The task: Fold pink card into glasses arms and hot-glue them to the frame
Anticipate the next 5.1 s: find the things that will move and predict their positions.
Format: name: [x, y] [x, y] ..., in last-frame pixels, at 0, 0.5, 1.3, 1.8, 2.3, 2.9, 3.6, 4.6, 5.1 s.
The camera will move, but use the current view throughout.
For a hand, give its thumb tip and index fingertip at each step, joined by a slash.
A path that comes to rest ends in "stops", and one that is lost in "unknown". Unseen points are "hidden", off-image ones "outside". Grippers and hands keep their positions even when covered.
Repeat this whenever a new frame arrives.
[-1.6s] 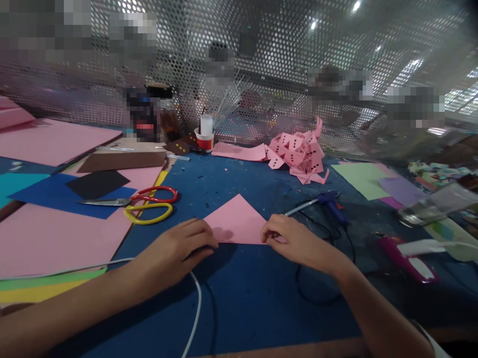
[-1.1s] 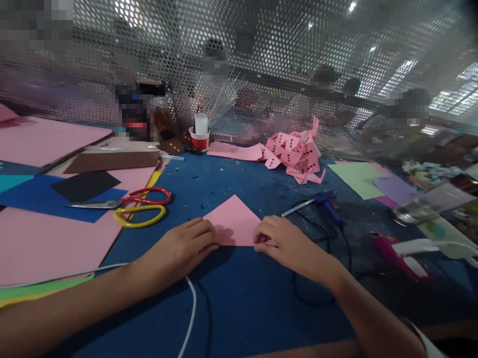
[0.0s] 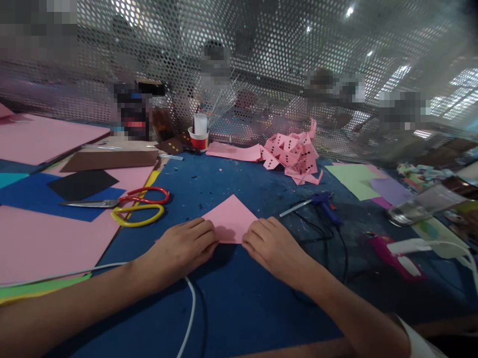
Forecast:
left hand: [217, 240]/[216, 244] [215, 239]/[216, 242] [208, 239]/[208, 242] [207, 238]/[204, 242] [202, 235]/[197, 239] [191, 237]/[191, 238] [184, 235]/[182, 240] [185, 234]/[179, 238] [186, 232]/[177, 239]
right hand: [246, 242]/[247, 246] [247, 244]/[248, 246] [257, 242]/[254, 247] [260, 241]/[258, 245] [261, 236]/[262, 241] [268, 237]/[267, 242] [269, 237]/[269, 243] [270, 237]/[268, 240] [260, 238]/[260, 241]

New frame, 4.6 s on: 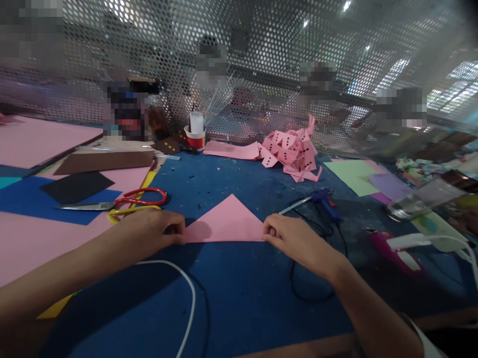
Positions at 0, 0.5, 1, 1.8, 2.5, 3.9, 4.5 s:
left hand: [183, 234]/[177, 239] [184, 233]/[176, 240] [184, 235]/[176, 240] [187, 237]/[189, 238] [214, 234]/[202, 241] [219, 237]/[220, 238] [220, 235]/[217, 238]
right hand: [270, 235]/[267, 239] [259, 237]/[259, 240] [252, 237]/[250, 240] [252, 236]/[251, 240] [243, 236]/[249, 238] [232, 239]/[232, 239] [233, 238]/[233, 240]

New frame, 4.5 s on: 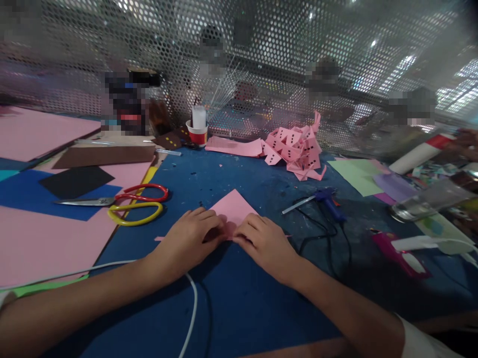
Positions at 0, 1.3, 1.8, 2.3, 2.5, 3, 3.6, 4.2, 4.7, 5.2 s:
left hand: [223, 233]/[219, 237] [224, 233]/[219, 239] [224, 234]/[218, 236] [222, 234]/[236, 240] [219, 235]/[233, 242] [217, 241]/[231, 243] [187, 250]/[217, 243] [176, 246]/[205, 244] [175, 244]/[200, 241] [160, 242]/[184, 241]
right hand: [235, 236]/[236, 239] [234, 237]/[242, 240] [240, 236]/[247, 236] [246, 237]/[249, 235] [250, 237]/[251, 236] [262, 235]/[263, 238] [267, 234]/[268, 238] [272, 233]/[271, 238] [274, 234]/[273, 237] [276, 234]/[275, 237]

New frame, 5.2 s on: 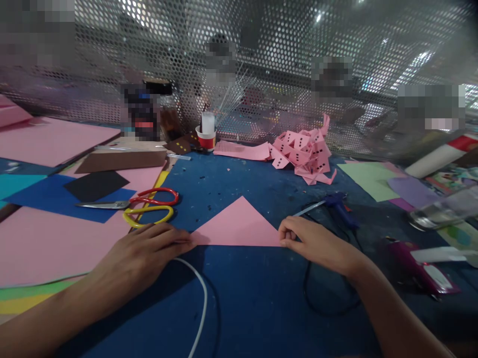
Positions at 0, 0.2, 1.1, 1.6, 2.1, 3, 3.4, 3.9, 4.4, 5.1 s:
left hand: [171, 245]/[193, 245] [170, 246]/[191, 246] [152, 244]/[177, 245] [153, 247]/[175, 239] [210, 245]/[216, 245] [212, 238]/[215, 242] [212, 243]/[214, 243] [211, 239]/[212, 243] [214, 238]/[207, 240] [209, 238]/[201, 240]
right hand: [285, 240]/[284, 244] [289, 239]/[287, 243] [297, 240]/[293, 243] [299, 236]/[292, 237] [264, 243]/[264, 246] [257, 241]/[259, 247] [257, 243]/[260, 250] [255, 249]/[256, 250] [255, 244]/[261, 247] [261, 243]/[265, 247]

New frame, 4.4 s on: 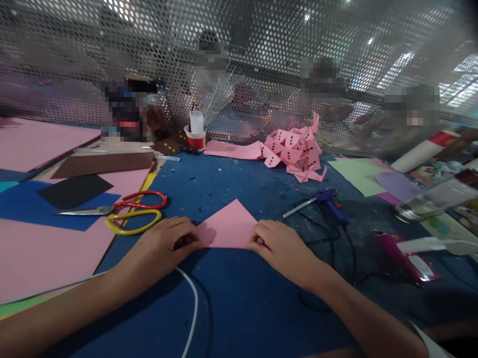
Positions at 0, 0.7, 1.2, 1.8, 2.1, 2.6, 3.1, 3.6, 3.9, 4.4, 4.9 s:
left hand: [205, 240]/[198, 243] [200, 240]/[192, 243] [190, 238]/[185, 240] [187, 238]/[182, 240] [185, 238]/[179, 240] [170, 233]/[170, 234] [172, 240]/[182, 250] [192, 258]/[204, 248] [200, 271]/[208, 248] [200, 276]/[218, 248] [211, 275]/[228, 247]
right hand: [248, 244]/[254, 247] [254, 243]/[258, 247] [258, 243]/[262, 247] [268, 243]/[273, 246] [273, 243]/[276, 246] [274, 243]/[277, 246] [274, 244]/[277, 246] [279, 244]/[278, 245] stops

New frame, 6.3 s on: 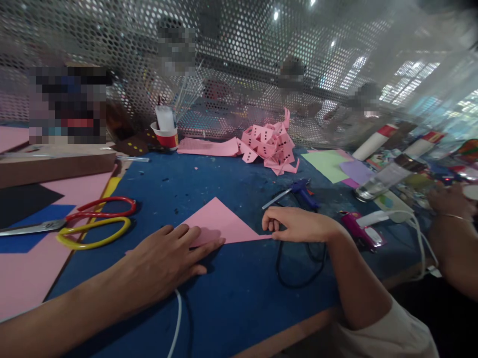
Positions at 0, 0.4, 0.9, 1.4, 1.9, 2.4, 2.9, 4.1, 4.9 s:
left hand: [204, 262]/[222, 242] [204, 263]/[218, 243] [204, 265]/[218, 244] [190, 270]/[209, 245] [160, 269]/[172, 257] [169, 251]/[179, 247] [175, 245]/[177, 250] [166, 248]/[191, 247] [160, 257]/[197, 247]
right hand: [278, 234]/[267, 231] [237, 234]/[236, 234] [235, 240]/[228, 241] [243, 240]/[230, 241] [243, 240]/[231, 241] [237, 240]/[230, 243] [228, 241]/[229, 243] [235, 236]/[237, 238] [260, 236]/[258, 236]

